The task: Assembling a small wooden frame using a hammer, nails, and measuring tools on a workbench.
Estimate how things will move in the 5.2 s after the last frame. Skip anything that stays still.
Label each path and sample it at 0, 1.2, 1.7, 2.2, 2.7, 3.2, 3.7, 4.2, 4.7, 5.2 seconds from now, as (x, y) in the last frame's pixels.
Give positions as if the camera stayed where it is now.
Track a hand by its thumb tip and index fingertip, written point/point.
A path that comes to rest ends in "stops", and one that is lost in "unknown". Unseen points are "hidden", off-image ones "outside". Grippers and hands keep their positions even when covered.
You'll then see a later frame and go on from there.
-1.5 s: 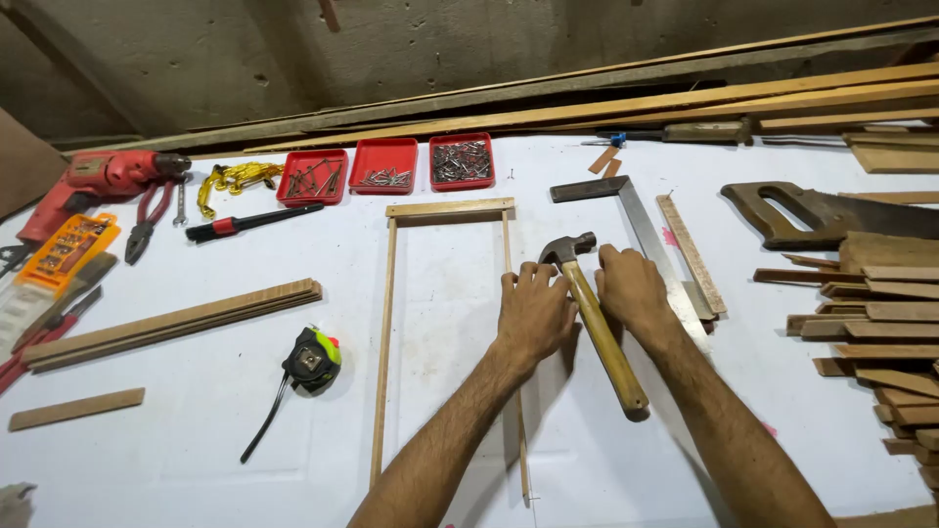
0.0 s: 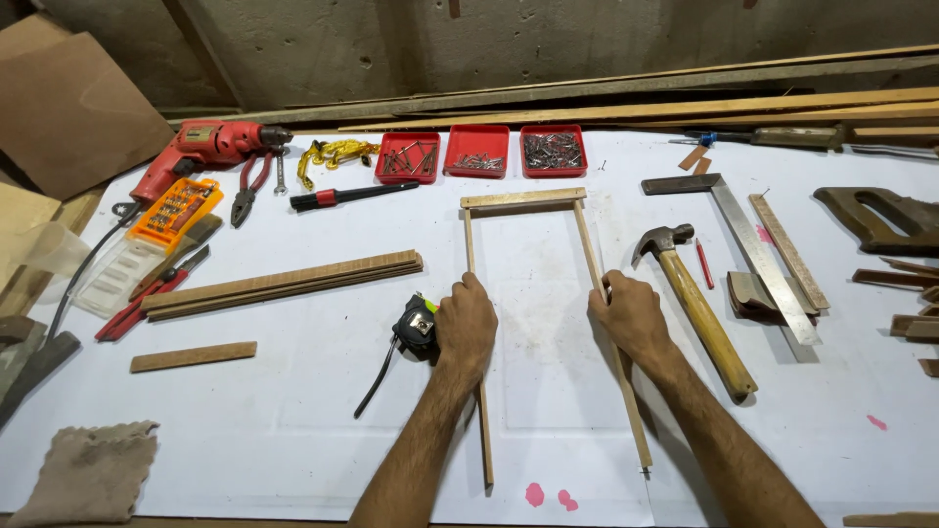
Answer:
short pale wooden strip: (788, 249) (788, 249) (788, 249) (788, 249) (788, 236) (669, 211) (528, 239) (522, 236) stops
left hand: (476, 298)/(468, 293) (243, 349)/(238, 336) (374, 305)/(373, 282) (609, 283)/(615, 267) (710, 284)/(715, 268) (640, 255)/(640, 237) (471, 242)/(460, 231) (464, 241)/(461, 240) (476, 245)/(466, 246) (476, 258)/(464, 238)
right hand: (593, 293)/(605, 289) (285, 342)/(281, 327) (418, 296)/(417, 275) (697, 247)/(704, 231) (790, 252)/(802, 234) (694, 233)/(694, 211) (556, 249)/(546, 232) (543, 250)/(535, 233) (541, 254)/(535, 236) (564, 225)/(572, 208)

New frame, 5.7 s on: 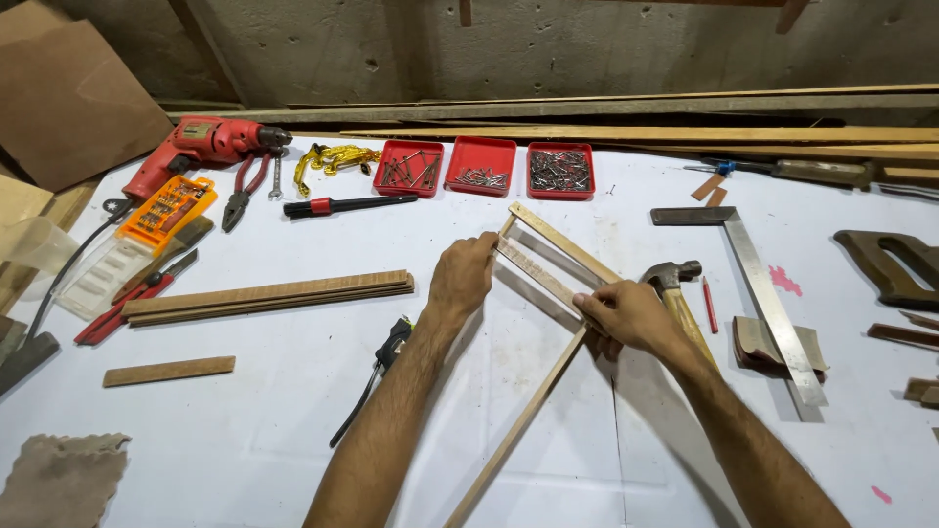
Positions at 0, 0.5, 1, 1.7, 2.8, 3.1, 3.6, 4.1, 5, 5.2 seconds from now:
U-shaped wooden frame: (565, 245) (575, 266) (589, 280) (588, 281) (592, 275) (587, 273) (594, 279) (604, 285) stops
short pale wooden strip: (543, 280) (564, 314) (564, 320) (564, 320) (564, 320) (564, 320) (569, 314) (547, 298) stops
black and green tape measure: (395, 345) (395, 345) (402, 346) hidden (357, 322) stops
left hand: (488, 253)/(492, 240) (506, 276)/(512, 259) (377, 352)/(419, 322) (378, 336)/(393, 291) (512, 282)/(518, 258) (501, 280)/(508, 267) (511, 272)/(509, 260) (508, 260)/(507, 251) stops
right hand: (577, 299)/(587, 326) (580, 324)/(600, 332) (449, 324)/(438, 314) (451, 321)/(434, 309) (579, 308)/(596, 286) (599, 308)/(602, 283) (564, 332)/(578, 313) (540, 314)/(550, 296) (543, 323)/(552, 304) (542, 324)/(552, 304)

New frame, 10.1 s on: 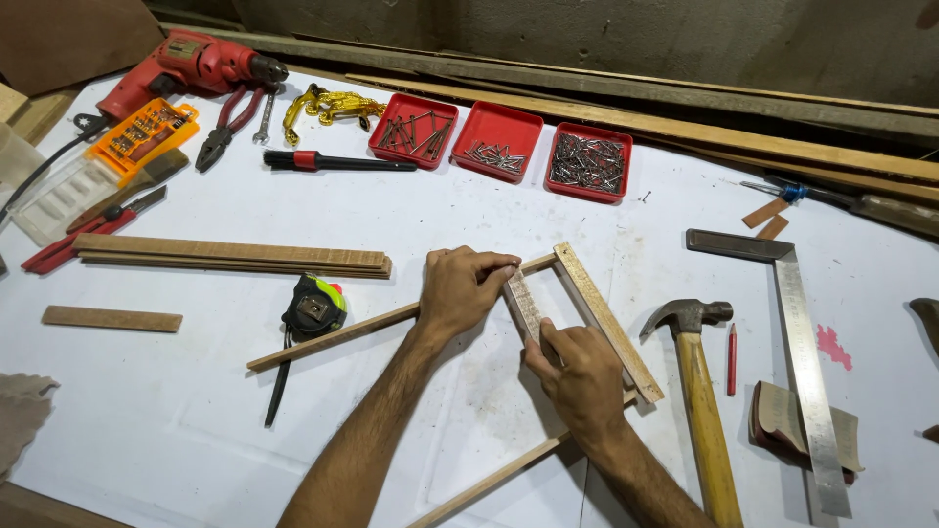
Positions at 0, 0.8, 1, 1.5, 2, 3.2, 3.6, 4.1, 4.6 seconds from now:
U-shaped wooden frame: (607, 320) (607, 320) (607, 320) (590, 310) (587, 369) (622, 395) (627, 388) (602, 382) (654, 390)
short pale wooden strip: (534, 327) (541, 323) (539, 330) (543, 386) (527, 447) (492, 447) stops
left hand: (513, 270)/(515, 264) (506, 267)/(509, 260) (504, 270)/(506, 258) (504, 280)/(505, 263) (514, 309)/(505, 307) (359, 290)/(350, 245) (314, 285)/(321, 263) (373, 274)/(371, 244) (583, 360)/(553, 359)
right hand: (527, 344)/(542, 327) (525, 344)/(540, 326) (527, 345)/(541, 324) (571, 315)/(587, 295) (573, 357)/(595, 341) (448, 345)/(448, 324) (469, 326)/(463, 306) (460, 269)/(459, 254) (644, 330)/(661, 319)

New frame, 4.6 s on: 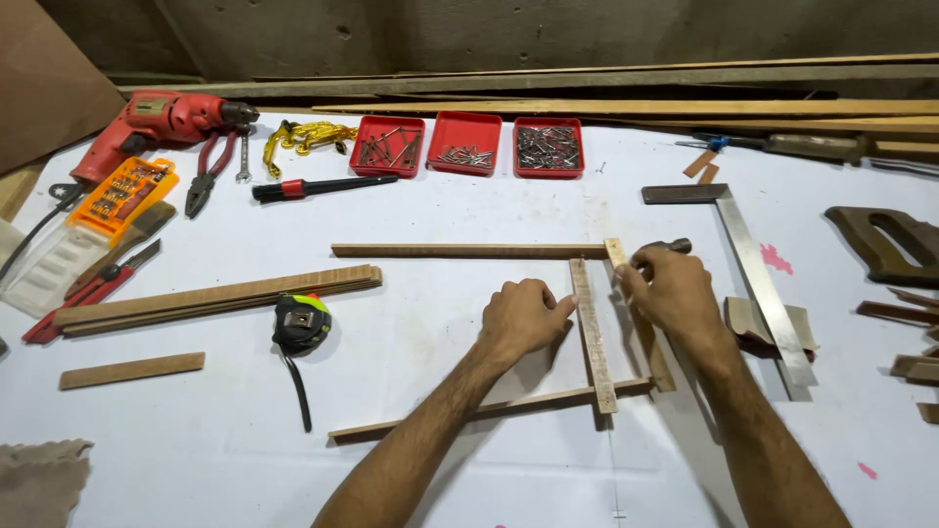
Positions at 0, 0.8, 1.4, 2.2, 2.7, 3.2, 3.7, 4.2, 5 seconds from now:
short pale wooden strip: (593, 334) (570, 311) (585, 318) (574, 316) (573, 317) (573, 316) (567, 315) (560, 298) (567, 303)
claw hammer with wooden handle: (675, 249) (675, 249) (685, 330) (634, 264) (630, 266) (626, 267) (638, 272) (626, 277) (592, 255)
left hand: (578, 304)/(552, 312) (555, 289)/(547, 296) (576, 268)/(549, 254) (571, 260)/(554, 265) (571, 262)/(556, 268) (570, 262)/(554, 267) (568, 264)/(551, 265) (558, 249)/(555, 255) (557, 252)/(551, 259)
right hand: (621, 271)/(632, 261) (617, 243)/(619, 234) (662, 293)/(689, 288) (618, 243)/(615, 233) (616, 246)/(614, 236) (613, 250)/(611, 249) (621, 232)/(619, 246) (609, 235)/(606, 239) (566, 228)/(572, 207)

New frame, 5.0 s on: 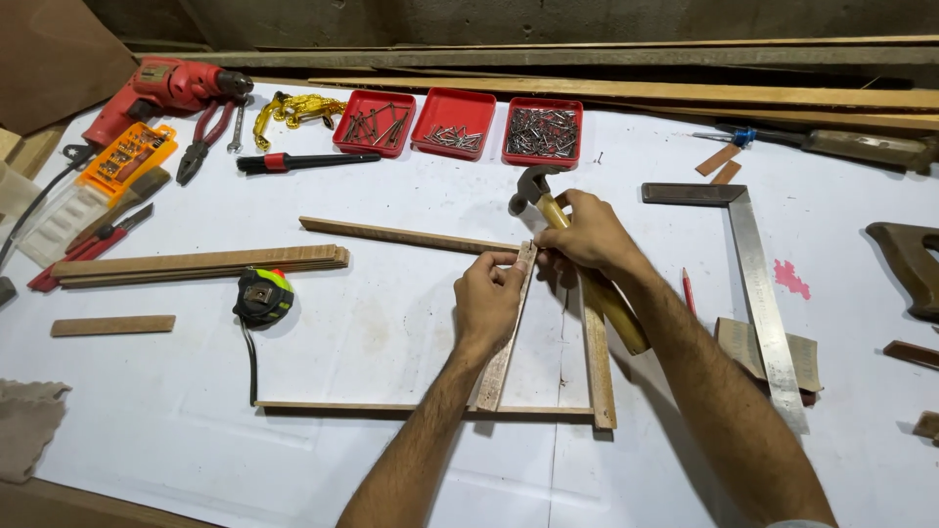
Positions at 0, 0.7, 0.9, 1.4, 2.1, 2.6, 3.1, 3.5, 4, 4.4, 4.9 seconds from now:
short pale wooden strip: (508, 330) (514, 336) (514, 335) (516, 333) (518, 335) (519, 332) (522, 332) (523, 335) stops
claw hammer with wooden handle: (584, 264) (584, 263) (585, 262) (587, 263) (589, 263) (589, 261) (589, 262) (621, 285) (619, 303) (620, 297) (624, 298)
right hand: (541, 237)/(554, 212) (546, 239)/(552, 214) (545, 239)/(552, 215) (547, 233)/(554, 215) (546, 235)/(555, 215) (548, 234)/(554, 211) (548, 235)/(556, 214) (572, 240)/(578, 237) (570, 267)/(576, 268) (571, 262)/(577, 267) (578, 252)/(583, 242)

